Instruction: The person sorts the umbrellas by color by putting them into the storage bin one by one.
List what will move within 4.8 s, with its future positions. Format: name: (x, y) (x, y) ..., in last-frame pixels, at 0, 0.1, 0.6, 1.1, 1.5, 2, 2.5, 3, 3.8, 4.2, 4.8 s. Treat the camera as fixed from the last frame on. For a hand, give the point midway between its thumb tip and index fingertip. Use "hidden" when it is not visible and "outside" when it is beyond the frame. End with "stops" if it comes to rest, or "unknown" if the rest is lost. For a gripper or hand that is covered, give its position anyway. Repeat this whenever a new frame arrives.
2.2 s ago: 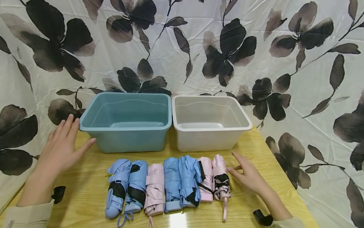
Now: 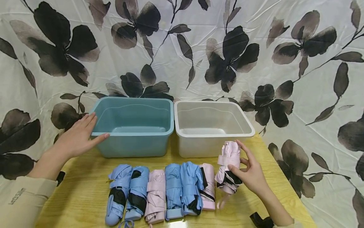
pink and black folded umbrella: (229, 167) (229, 161) (220, 126) (199, 108) (188, 115) (185, 121) (183, 126) stops
right hand: (226, 152) (227, 147) (220, 114) (198, 97) (184, 103) (177, 115) (175, 125) (175, 127) (185, 117) (204, 127) (208, 164)

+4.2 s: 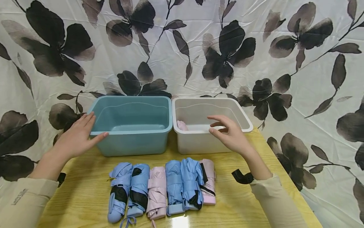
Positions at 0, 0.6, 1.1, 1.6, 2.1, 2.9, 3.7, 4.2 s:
pink folded umbrella with black stripe: (208, 182) (208, 182) (208, 182) (209, 183) (212, 183) (225, 168) (217, 124) (205, 108)
right hand: (202, 123) (207, 160) (203, 168) (202, 168) (205, 168) (222, 156) (217, 114) (204, 97)

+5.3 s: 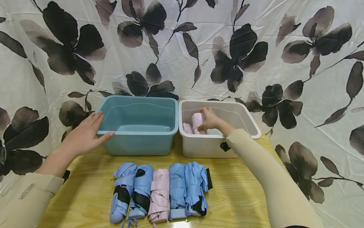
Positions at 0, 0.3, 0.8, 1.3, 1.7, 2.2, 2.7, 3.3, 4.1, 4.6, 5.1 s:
loosely folded blue umbrella: (196, 188) (196, 188) (196, 188) (196, 188) (196, 188) (196, 188) (196, 188) (196, 189) (198, 189) (199, 182) (199, 156)
right hand: (193, 121) (193, 124) (192, 124) (191, 116) (196, 111) (201, 129) (192, 161) (184, 169) (187, 170) (191, 165) (197, 145)

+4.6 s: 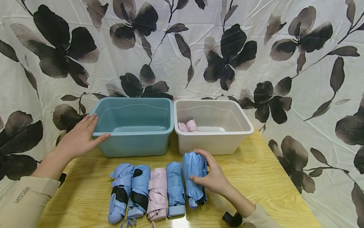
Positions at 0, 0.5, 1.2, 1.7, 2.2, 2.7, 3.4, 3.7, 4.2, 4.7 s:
loosely folded blue umbrella: (195, 179) (194, 153) (173, 109) (147, 107) (135, 117) (134, 124) (133, 124) (136, 127) stops
right hand: (187, 163) (192, 142) (172, 97) (143, 96) (128, 111) (128, 122) (127, 119) (131, 123) (131, 125) (131, 121)

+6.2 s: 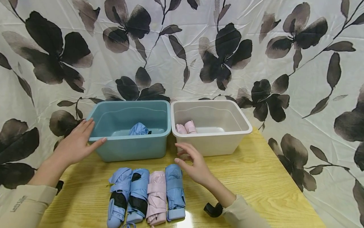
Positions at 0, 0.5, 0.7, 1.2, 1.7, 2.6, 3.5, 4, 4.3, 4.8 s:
tightly rolled blue umbrella: (175, 191) (175, 191) (175, 191) (175, 192) (176, 192) (179, 180) (182, 132) (168, 110) (158, 107) (148, 113)
right hand: (170, 151) (168, 173) (166, 176) (165, 176) (166, 176) (174, 165) (182, 124) (167, 100) (154, 95) (144, 103)

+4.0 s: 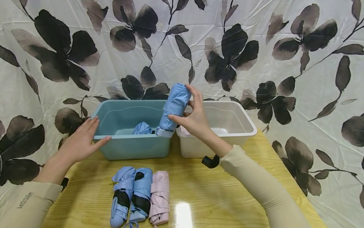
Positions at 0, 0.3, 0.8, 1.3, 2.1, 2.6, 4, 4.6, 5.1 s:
tightly rolled blue umbrella: (173, 110) (163, 107) (152, 113) (149, 122) (148, 125) hidden (156, 128) stops
right hand: (172, 100) (159, 95) (149, 102) (144, 116) (141, 122) (138, 122) (147, 124) (155, 162) (153, 175)

